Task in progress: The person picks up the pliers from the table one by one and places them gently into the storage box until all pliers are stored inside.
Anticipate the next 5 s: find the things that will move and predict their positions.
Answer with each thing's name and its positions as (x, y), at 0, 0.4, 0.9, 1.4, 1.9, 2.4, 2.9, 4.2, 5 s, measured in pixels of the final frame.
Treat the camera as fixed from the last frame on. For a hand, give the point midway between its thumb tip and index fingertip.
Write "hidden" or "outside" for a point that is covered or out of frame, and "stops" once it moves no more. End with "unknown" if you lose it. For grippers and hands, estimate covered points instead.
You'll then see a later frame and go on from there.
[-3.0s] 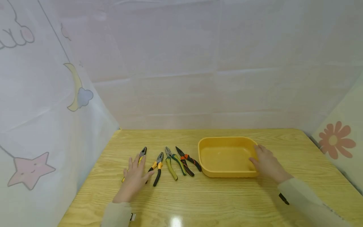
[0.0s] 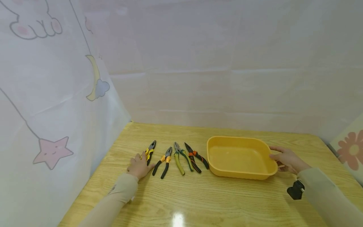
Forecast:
yellow pliers with black-spotted handles: (150, 151) (149, 151) (150, 151) (150, 151) (151, 152) (154, 150) (157, 149) (174, 149) (183, 148)
left hand: (152, 159) (152, 158) (153, 159) (154, 158) (155, 159) (157, 158) (159, 158) (176, 156) (183, 157)

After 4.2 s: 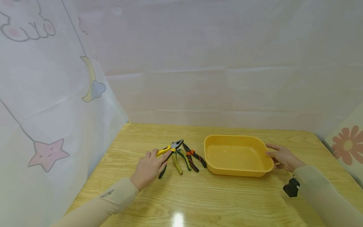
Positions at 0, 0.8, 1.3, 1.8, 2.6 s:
yellow pliers with black-spotted handles: (171, 149) (180, 148) (185, 147) (191, 147) (196, 151)
left hand: (173, 156) (180, 157) (186, 156) (192, 156) (198, 159)

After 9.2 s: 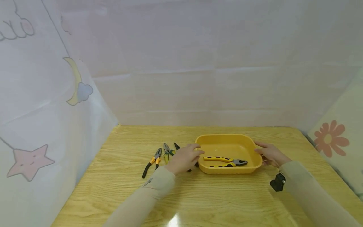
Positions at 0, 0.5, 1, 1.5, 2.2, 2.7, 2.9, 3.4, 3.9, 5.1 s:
left hand: (206, 155) (196, 157) (184, 160) (175, 161) (169, 164) (164, 162) stops

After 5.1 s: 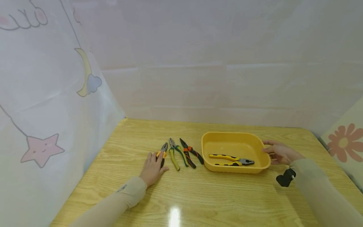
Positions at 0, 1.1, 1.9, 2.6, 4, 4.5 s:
pliers with black and yellow-orange handles: (162, 154) (155, 151) (156, 145) (165, 143) (179, 144) (184, 146)
left hand: (169, 160) (163, 156) (164, 153) (172, 151) (185, 152) (189, 153)

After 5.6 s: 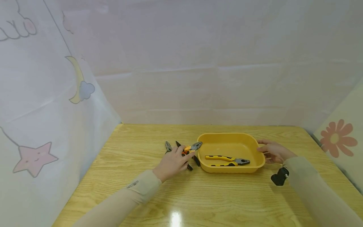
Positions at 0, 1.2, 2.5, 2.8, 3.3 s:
pliers with black and yellow-orange handles: (189, 149) (198, 148) (208, 147) (210, 147) (215, 147)
left hand: (196, 158) (205, 156) (214, 155) (216, 155) (220, 155)

